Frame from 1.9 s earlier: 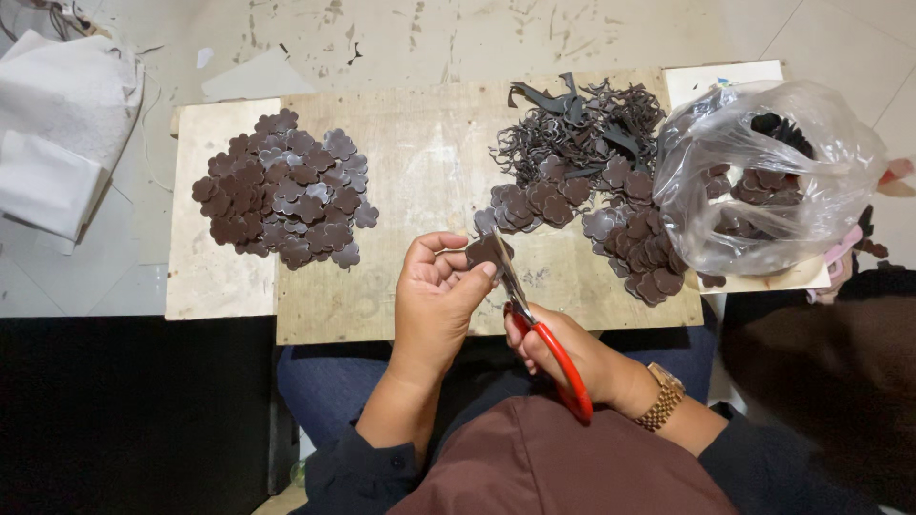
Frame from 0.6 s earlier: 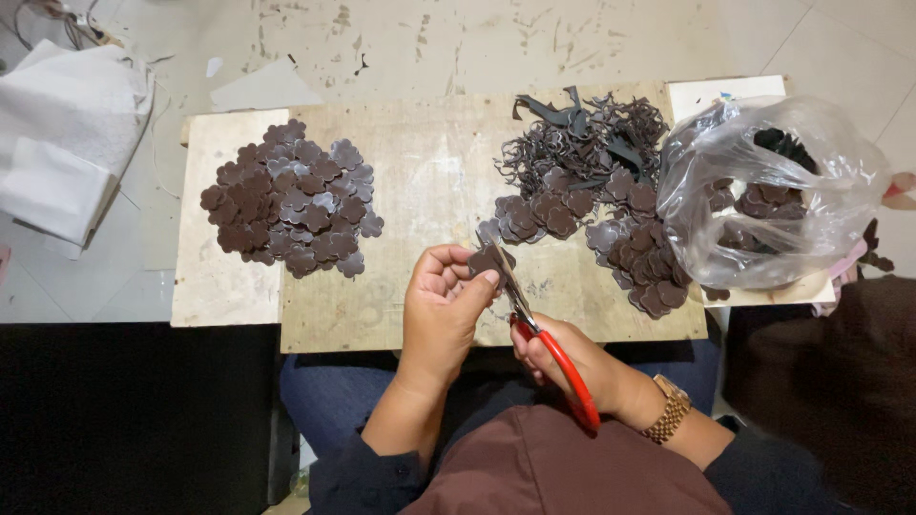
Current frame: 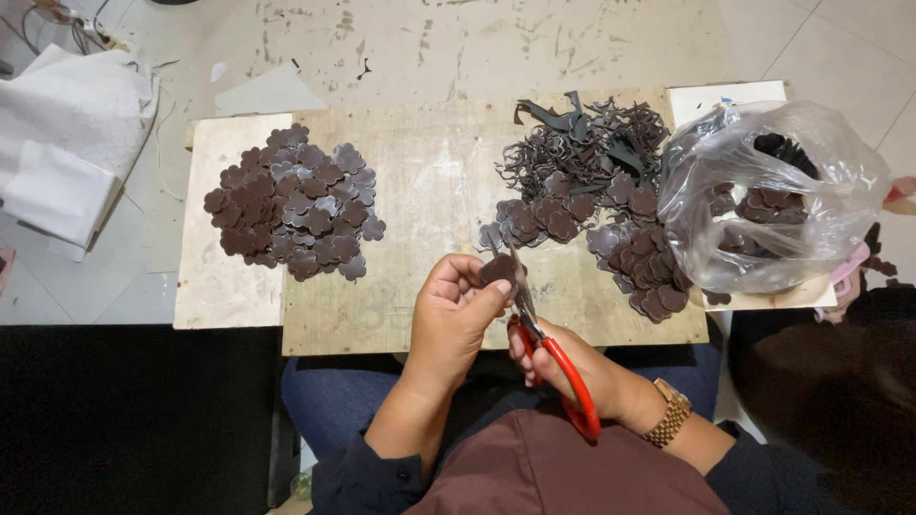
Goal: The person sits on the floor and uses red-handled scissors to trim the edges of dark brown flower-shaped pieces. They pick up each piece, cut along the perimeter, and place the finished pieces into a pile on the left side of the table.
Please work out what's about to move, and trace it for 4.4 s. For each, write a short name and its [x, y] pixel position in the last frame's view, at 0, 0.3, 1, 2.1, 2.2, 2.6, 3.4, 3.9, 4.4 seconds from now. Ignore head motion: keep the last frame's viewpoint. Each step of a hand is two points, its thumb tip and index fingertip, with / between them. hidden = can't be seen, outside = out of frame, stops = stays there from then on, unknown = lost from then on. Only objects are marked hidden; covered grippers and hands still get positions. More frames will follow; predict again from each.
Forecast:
left hand: [502, 285]/[490, 273] [497, 284]/[492, 277] [491, 281]/[489, 278] [490, 279]/[490, 281] [492, 282]/[492, 281] [490, 278]/[487, 276] [499, 280]/[495, 280] [487, 275]/[486, 277] [480, 273]/[476, 273]
right hand: [538, 357]/[517, 358] [536, 355]/[510, 349] [541, 354]/[510, 354] [534, 347]/[516, 361] [538, 343]/[518, 360] [539, 343]/[519, 360] [539, 336]/[536, 358] [534, 334]/[533, 359] [528, 335]/[530, 359]

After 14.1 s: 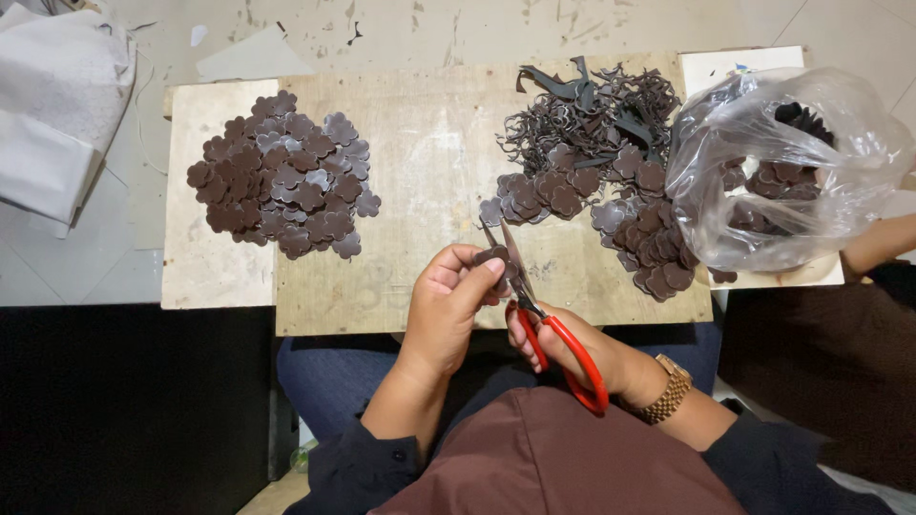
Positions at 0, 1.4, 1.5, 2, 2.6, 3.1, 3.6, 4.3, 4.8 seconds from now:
dark brown flower-shaped piece: [492, 263] [495, 262] [491, 262] [478, 265] [470, 259] [466, 255] [471, 255] stops
left hand: [492, 264]/[491, 262] [492, 264]/[488, 267] [488, 265]/[486, 266] [476, 262]/[474, 257] [470, 256]/[468, 256] [467, 254]/[469, 257] [472, 251]/[477, 256] [471, 253]/[474, 254] [483, 259]/[483, 264]
right hand: [545, 327]/[520, 345] [529, 318]/[528, 340] [527, 317]/[527, 339] [522, 321]/[527, 344] [520, 321]/[530, 345] [520, 326]/[523, 343] [517, 322]/[519, 341] [522, 320]/[526, 345] [525, 328]/[525, 343]

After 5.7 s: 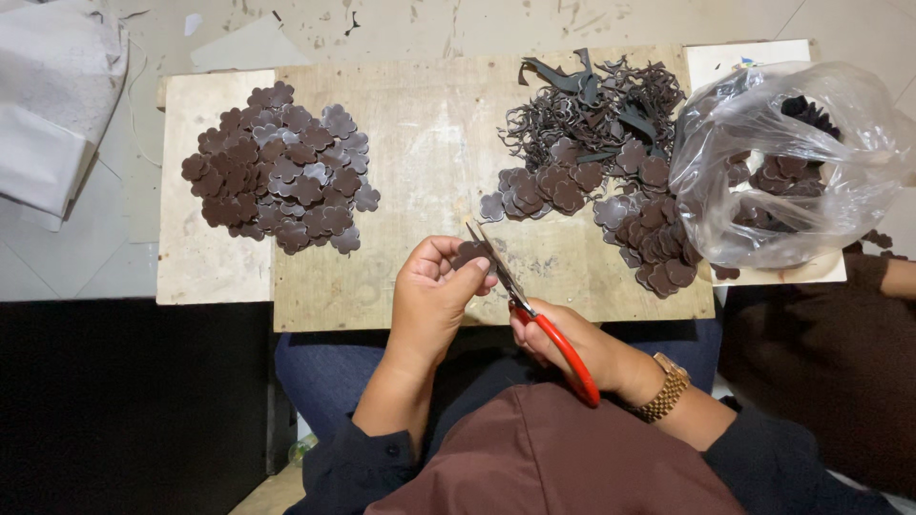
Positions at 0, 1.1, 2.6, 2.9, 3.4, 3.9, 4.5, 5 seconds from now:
red-handled scissors: [531, 312] [531, 313] [530, 314] [537, 313] [559, 315] [571, 311] [571, 310] [563, 313]
dark brown flower-shaped piece: [474, 256] [471, 257] [483, 256] [498, 261] [514, 260] [528, 260] [535, 263] [522, 266]
left hand: [479, 260]/[472, 251] [480, 263]/[464, 247] [482, 264]/[466, 244] [497, 271]/[486, 261] [508, 263]/[504, 259] [525, 265]/[522, 265] [536, 271]/[530, 271] [516, 265]/[517, 264]
right hand: [526, 329]/[527, 345] [526, 327]/[526, 344] [525, 333]/[522, 345] [537, 330]/[516, 339] [572, 339]/[534, 344] [583, 323]/[544, 339] [583, 320]/[550, 340] [579, 333]/[535, 344]

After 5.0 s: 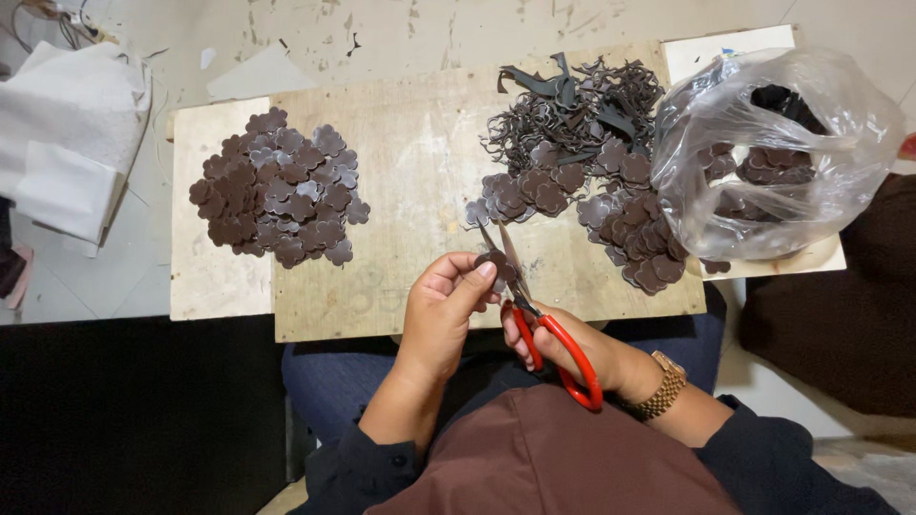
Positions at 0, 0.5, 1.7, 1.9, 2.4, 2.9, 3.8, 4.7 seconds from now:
red-handled scissors: [532, 312] [532, 314] [536, 308] [534, 309] [528, 308] [522, 317] [508, 323] [508, 322]
dark brown flower-shaped piece: [494, 269] [491, 271] [490, 270] [486, 271] [476, 267] [464, 264] [456, 271] [458, 269]
left hand: [487, 268]/[489, 267] [482, 267]/[487, 270] [483, 267]/[480, 269] [477, 266]/[476, 269] [480, 273]/[475, 263] [467, 264]/[468, 265] [459, 277]/[456, 267] [462, 272]/[454, 270]
right hand: [542, 331]/[511, 343] [537, 332]/[511, 342] [531, 317]/[535, 337] [527, 319]/[532, 340] [521, 321]/[523, 339] [518, 335]/[509, 343] [508, 349]/[488, 341] [502, 342]/[496, 345]

